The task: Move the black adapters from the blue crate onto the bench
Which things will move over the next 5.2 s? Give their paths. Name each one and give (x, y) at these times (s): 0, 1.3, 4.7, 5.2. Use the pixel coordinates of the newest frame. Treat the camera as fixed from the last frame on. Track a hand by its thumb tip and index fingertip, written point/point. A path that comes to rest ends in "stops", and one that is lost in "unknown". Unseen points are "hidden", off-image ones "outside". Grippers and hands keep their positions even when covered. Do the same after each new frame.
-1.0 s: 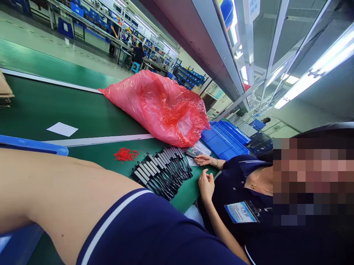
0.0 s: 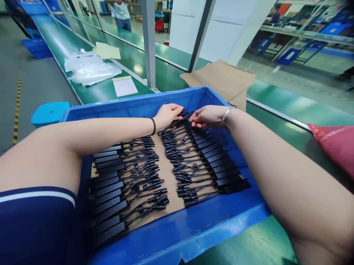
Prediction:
left hand: (185, 110)/(186, 110) (182, 117)/(184, 116) (182, 120)/(180, 119) (186, 123)/(184, 122)
right hand: (191, 123)/(191, 121) (190, 121)/(191, 122) (187, 115)/(189, 119) unknown

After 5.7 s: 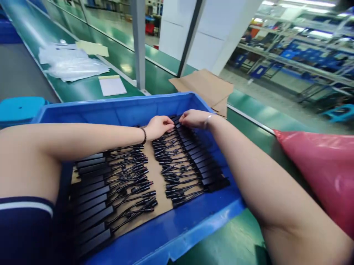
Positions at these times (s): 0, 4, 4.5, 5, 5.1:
left hand: (174, 126)/(174, 126) (169, 121)/(172, 119) (174, 124)/(174, 123) (175, 128)/(175, 127) (175, 128)/(175, 127)
right hand: (182, 125)/(180, 126) (198, 117)/(201, 116) (178, 121)/(177, 121) (179, 125)/(177, 126) (180, 126)/(178, 127)

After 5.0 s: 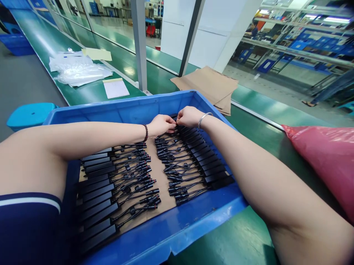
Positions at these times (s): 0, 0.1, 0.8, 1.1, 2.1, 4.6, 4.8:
black adapter with cable: hidden hidden hidden (171, 128) (166, 124) (181, 124) (179, 123)
left hand: (176, 127)/(176, 125) (177, 127)/(177, 125) (165, 132)/(168, 131) (158, 144)/(160, 141) (130, 110)/(134, 113) (179, 127)/(178, 124) (178, 125)/(176, 125)

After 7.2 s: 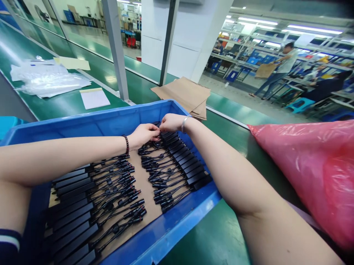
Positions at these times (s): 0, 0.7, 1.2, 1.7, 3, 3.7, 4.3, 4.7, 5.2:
right hand: (163, 131)/(165, 133) (163, 134)/(164, 134) (163, 128)/(162, 129) (162, 123)/(162, 125) (160, 131)/(158, 130) (161, 134)/(161, 134) (163, 136)/(164, 137) (165, 140)/(164, 139) (167, 132)/(167, 133)

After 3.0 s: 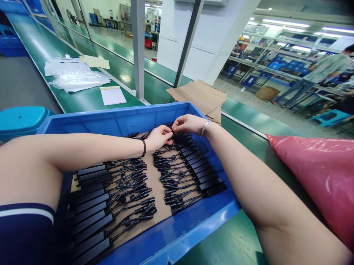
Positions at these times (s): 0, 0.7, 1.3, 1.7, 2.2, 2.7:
left hand: (173, 134)/(172, 133) (174, 136)/(173, 136) (175, 138)/(174, 137) (178, 139)/(175, 136) (175, 133)/(172, 133) (161, 158)/(163, 156)
right hand: (175, 131)/(174, 131) (176, 135)/(176, 135) (178, 137)/(178, 138) (179, 141)/(178, 140) (182, 133)/(181, 134) (183, 133)/(183, 133)

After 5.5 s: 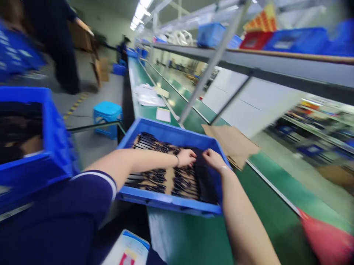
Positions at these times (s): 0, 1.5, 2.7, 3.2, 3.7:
black adapter with cable: (198, 158) (198, 166) stops
left hand: (200, 159)/(199, 159) (197, 166)/(197, 164) stops
right hand: (202, 156)/(204, 157) (198, 167)/(200, 167) (204, 165)/(205, 161) (201, 158)/(203, 162) (199, 161)/(198, 160)

